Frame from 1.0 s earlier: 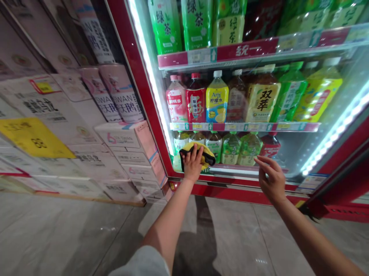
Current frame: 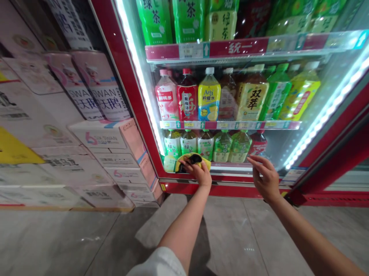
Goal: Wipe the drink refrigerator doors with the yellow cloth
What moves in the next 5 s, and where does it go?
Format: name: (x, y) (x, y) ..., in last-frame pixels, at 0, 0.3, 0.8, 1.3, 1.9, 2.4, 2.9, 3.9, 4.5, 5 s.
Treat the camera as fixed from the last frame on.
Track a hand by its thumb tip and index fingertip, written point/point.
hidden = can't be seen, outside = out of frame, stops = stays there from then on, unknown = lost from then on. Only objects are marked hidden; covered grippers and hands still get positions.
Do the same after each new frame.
yellow and black cloth: (193, 162) (209, 167) (218, 161) (254, 157) (285, 144) (307, 119) (351, 91) outside hidden hidden
left hand: (201, 161)/(188, 156) (212, 173)/(222, 163) (222, 169)/(236, 159) (253, 164)/(273, 158) (286, 155)/(312, 145) (303, 130)/(337, 113) (312, 112)/(341, 96) outside unknown
right hand: (254, 166)/(245, 158) (258, 168)/(248, 160) (283, 178)/(270, 169) (304, 174)/(291, 163) (349, 150)/(349, 135) outside outside outside unknown

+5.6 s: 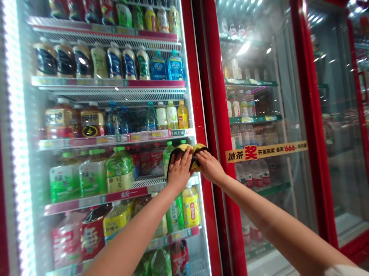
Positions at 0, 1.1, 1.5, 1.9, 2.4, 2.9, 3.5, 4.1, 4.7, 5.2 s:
yellow and black cloth: (188, 157) (199, 197) (195, 172) (197, 170) (193, 152) (188, 125) (179, 103) (173, 24) (182, 86) (170, 73)
left hand: (191, 169)/(194, 153) (201, 208)/(207, 191) (197, 181)/(200, 166) (198, 182)/(202, 166) (196, 167)/(199, 149) (186, 136)/(195, 122) (178, 106)/(189, 92) (174, 33)/(176, 20) (177, 91)/(186, 83) (157, 75)/(168, 67)
right hand: (201, 162)/(193, 155) (215, 205)/(205, 194) (210, 178)/(200, 168) (211, 178)/(202, 167) (206, 161)/(199, 148) (201, 135)/(194, 122) (195, 107)/(188, 103) (184, 29)/(177, 28) (194, 89)/(184, 86) (192, 76)/(189, 75)

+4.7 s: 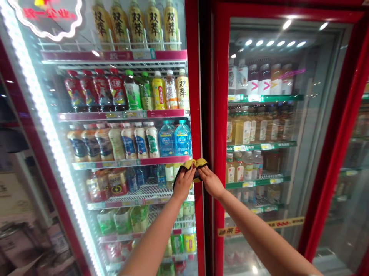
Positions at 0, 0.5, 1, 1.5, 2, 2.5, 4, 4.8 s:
yellow and black cloth: (192, 170) (182, 177) (179, 197) (186, 204) (186, 201) (174, 162) (116, 177) (92, 151)
left hand: (187, 177)/(196, 165) (171, 186)/(180, 169) (162, 208)/(175, 185) (171, 218)/(183, 192) (172, 212)/(183, 189) (169, 172)/(173, 156) (122, 188)/(112, 176) (96, 167)/(87, 152)
right hand: (203, 176)/(194, 170) (202, 160)/(200, 152) (195, 158)/(197, 153) (195, 158)/(196, 154) (196, 158)/(196, 155) (183, 175)/(179, 163) (119, 185)/(107, 179) (92, 164)/(84, 155)

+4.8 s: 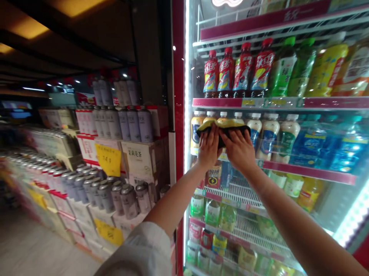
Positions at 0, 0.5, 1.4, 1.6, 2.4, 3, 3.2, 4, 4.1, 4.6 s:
yellow and black cloth: (223, 130) (200, 166) (176, 138) (175, 144) (178, 181) (177, 176) (177, 157) (177, 180) (178, 186) (179, 199)
left hand: (219, 148)/(217, 131) (197, 175)/(198, 163) (172, 144)/(175, 134) (172, 152)/(177, 142) (176, 186)/(179, 181) (173, 180)/(177, 176) (173, 160)/(175, 154) (175, 184)/(177, 181) (175, 189)/(177, 186) (176, 201)/(178, 199)
right hand: (225, 145)/(218, 133) (203, 173)/(195, 166) (182, 142)/(178, 132) (182, 150)/(178, 137) (185, 185)/(181, 176) (184, 180)/(180, 171) (184, 159)/(180, 151) (177, 183)/(180, 177) (178, 188)/(181, 182) (180, 202)/(182, 196)

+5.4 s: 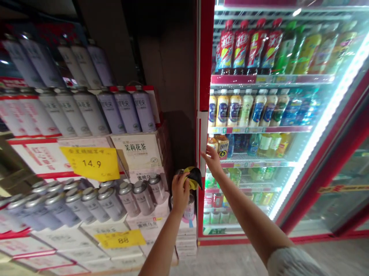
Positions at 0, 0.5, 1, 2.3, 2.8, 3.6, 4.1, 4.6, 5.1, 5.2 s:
yellow and black cloth: (190, 179) (179, 188) (179, 181) (291, 263) outside hidden outside hidden hidden hidden
red-framed glass refrigerator door: (258, 130) (259, 132) (261, 131) (322, 151) (310, 148) (311, 140) (307, 136) outside outside outside
left hand: (186, 179)/(190, 173) (174, 186)/(176, 181) (173, 182)/(176, 177) outside/(320, 272) outside unknown
right hand: (201, 151)/(202, 149) (197, 143)/(200, 148) (199, 147)/(201, 150) outside unknown

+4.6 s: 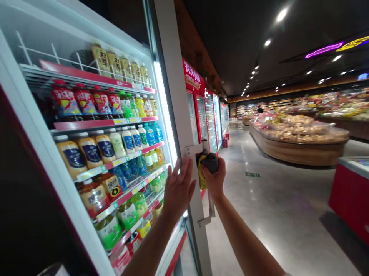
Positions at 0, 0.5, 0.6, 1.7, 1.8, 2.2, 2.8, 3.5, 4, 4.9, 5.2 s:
yellow and black cloth: (207, 166) (217, 162) (218, 165) (192, 136) (189, 114) (184, 100) outside (198, 88) (188, 60) (202, 79) (217, 134)
red-framed glass refrigerator door: (179, 150) (186, 137) (188, 138) (182, 139) (182, 140) (179, 138) (179, 135) (186, 141) (177, 135) (187, 137) (192, 135)
left hand: (192, 179)/(191, 161) (207, 171)/(209, 157) (208, 171)/(209, 157) (199, 179)/(195, 165) (198, 179)/(195, 164) (197, 179)/(193, 165) (201, 181)/(195, 166) (210, 177)/(205, 160) (199, 123)/(190, 95) (205, 124)/(193, 96) (209, 145)/(202, 121)
right hand: (204, 164)/(212, 160) (218, 170)/(219, 158) (216, 172)/(215, 161) (188, 142)/(184, 126) (189, 124)/(182, 106) (188, 111)/(174, 91) outside (195, 103)/(189, 85) (190, 71)/(176, 53) (204, 83)/(192, 73) (218, 144)/(206, 136)

